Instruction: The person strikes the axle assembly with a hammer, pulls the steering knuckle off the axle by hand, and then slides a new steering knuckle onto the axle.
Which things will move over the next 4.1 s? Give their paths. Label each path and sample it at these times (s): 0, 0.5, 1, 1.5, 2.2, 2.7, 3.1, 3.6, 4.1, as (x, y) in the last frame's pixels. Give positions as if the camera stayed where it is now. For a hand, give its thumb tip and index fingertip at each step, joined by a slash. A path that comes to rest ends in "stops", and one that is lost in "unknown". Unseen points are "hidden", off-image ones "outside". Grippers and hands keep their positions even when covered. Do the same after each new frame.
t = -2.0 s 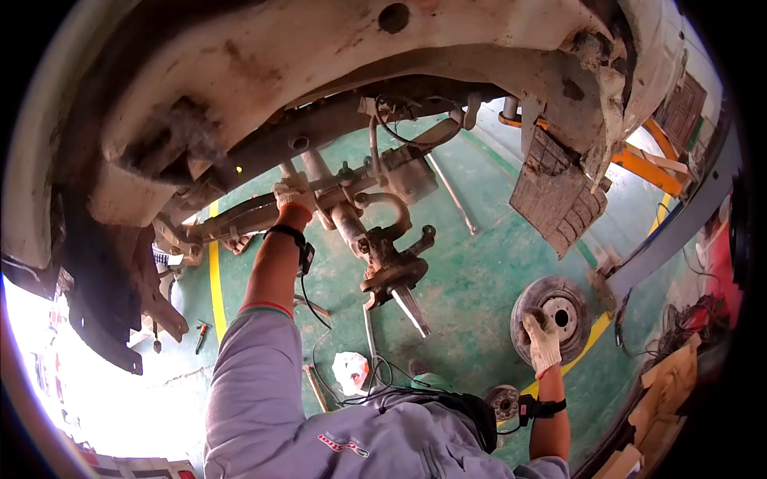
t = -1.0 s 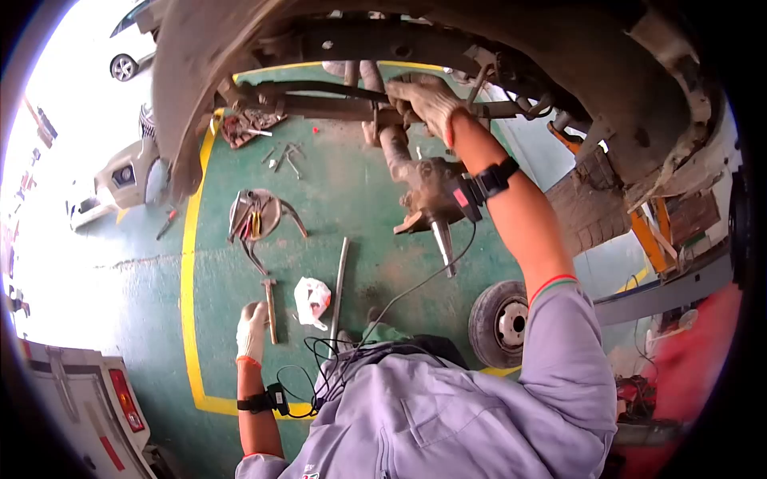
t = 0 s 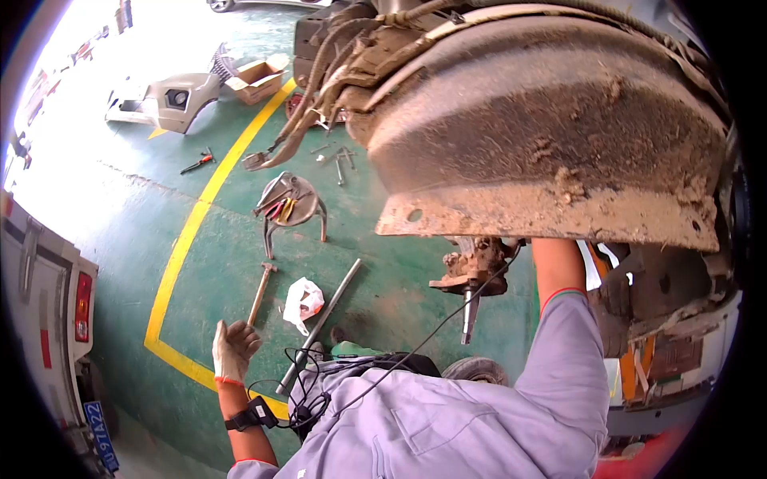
left hand: (221, 317)/(242, 324) (197, 363)/(208, 357) (199, 362)/(209, 357) (200, 359)/(212, 354) (200, 367)/(211, 361) (202, 372)/(213, 367) (203, 377)/(212, 371) stops
right hand: (520, 175)/(521, 169) (517, 171)/(519, 166) (514, 165)/(517, 162) (504, 160)/(509, 157) (500, 155)/(506, 154) (501, 154)/(508, 154) stops

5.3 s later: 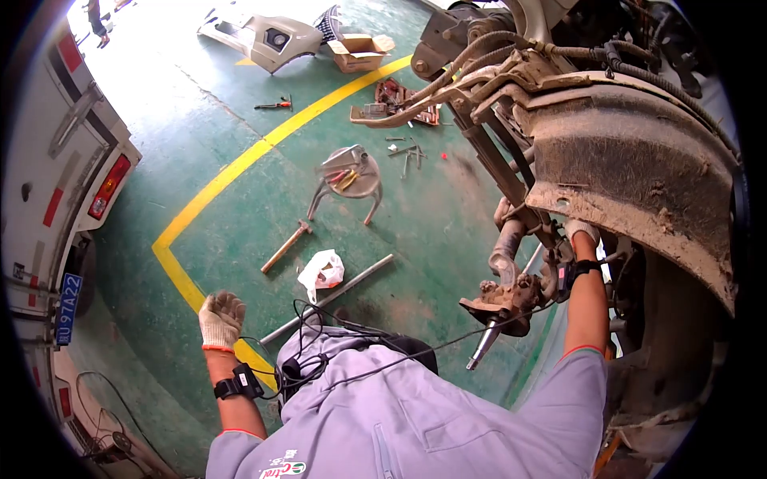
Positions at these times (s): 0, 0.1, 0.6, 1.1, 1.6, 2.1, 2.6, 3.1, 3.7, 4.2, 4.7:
left hand: (209, 293)/(223, 292) (209, 293)/(223, 291) (210, 292)/(224, 291) (299, 193)/(274, 165) (423, 123)/(415, 120) (416, 120)/(410, 119) (417, 125)/(399, 112) (426, 124)/(404, 116) (395, 103)/(397, 95) (364, 90)/(380, 84) (361, 85)/(363, 77)
right hand: (566, 208)/(575, 212) (566, 207)/(575, 212) (565, 206)/(573, 211) (568, 207)/(575, 212) (571, 211)/(577, 217) (571, 215)/(577, 220) (597, 244)/(596, 238) (486, 350)/(473, 352) (484, 336)/(476, 343) (484, 339)/(477, 347) (487, 336)/(478, 340)

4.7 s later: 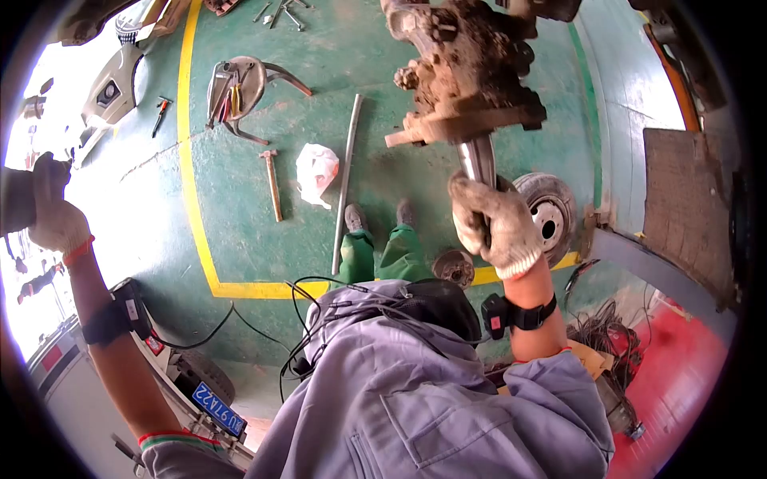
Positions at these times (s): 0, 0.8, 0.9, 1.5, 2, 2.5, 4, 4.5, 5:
left hand: (39, 185)/(46, 158) (48, 178)/(47, 164) (45, 182)/(46, 166) (43, 204)/(40, 173) (49, 190)/(47, 169) (55, 176)/(53, 169) (73, 169)/(90, 203) (67, 177)/(83, 211) (67, 175)/(90, 228)
right hand: (465, 186)/(457, 196) (404, 187)/(403, 191) (410, 188)/(411, 194) (486, 192)/(485, 188) (469, 195)/(470, 194) (452, 194)/(451, 194) (450, 199)/(460, 194) (453, 197)/(467, 181) (454, 195)/(445, 192)

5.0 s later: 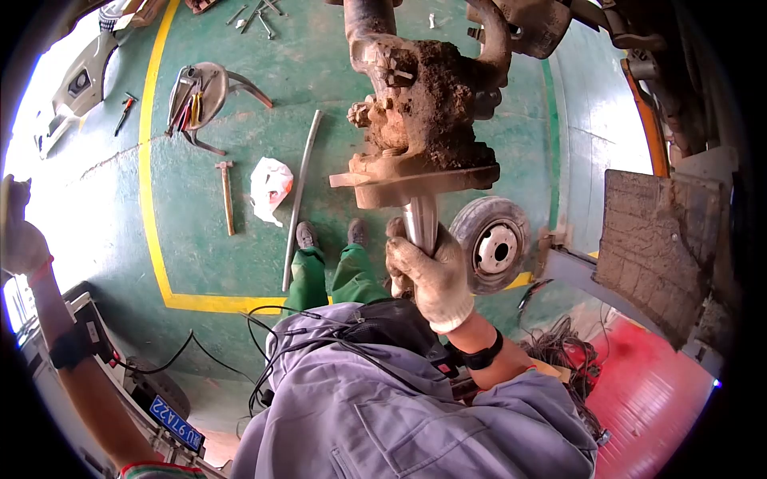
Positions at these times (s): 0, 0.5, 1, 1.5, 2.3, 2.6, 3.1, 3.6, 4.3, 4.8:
muddy steering knuckle with shiny spindle: (419, 158) (415, 154) (395, 143) (395, 145) (422, 157) (415, 152) (420, 156) (413, 153) (403, 157) (404, 157)
right hand: (396, 240)/(387, 234) (366, 242)/(361, 247) (311, 219)/(304, 237) (319, 226)/(325, 251) (405, 239)/(406, 250) (392, 242)/(392, 249) (393, 235)/(396, 237) (392, 234)/(400, 234) (388, 228)/(406, 239) (393, 231)/(405, 242)

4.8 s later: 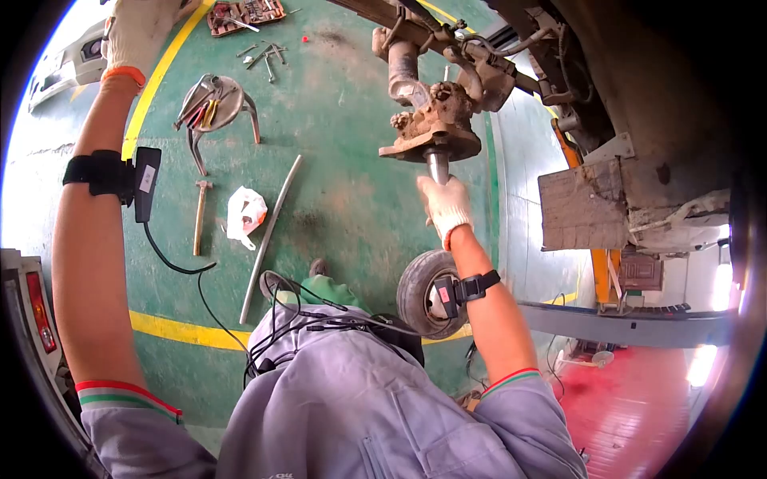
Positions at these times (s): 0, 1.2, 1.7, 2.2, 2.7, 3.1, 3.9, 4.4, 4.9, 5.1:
muddy steering knuckle with shiny spindle: (435, 135) (431, 133) (430, 135) (432, 137) (436, 138) (441, 138) (449, 139) (454, 142) (449, 141) (444, 139)
left hand: outside outside outside outside outside (148, 5)/outside outside outside outside/(163, 2) outside/(159, 5)
right hand: (422, 181)/(427, 192) (418, 180)/(424, 186) (419, 180)/(424, 186) (419, 179)/(425, 186) (421, 179)/(427, 188) (424, 180)/(428, 191) (433, 173)/(423, 183) (516, 195)/(467, 187) (430, 187)/(425, 200) (425, 186)/(419, 197)

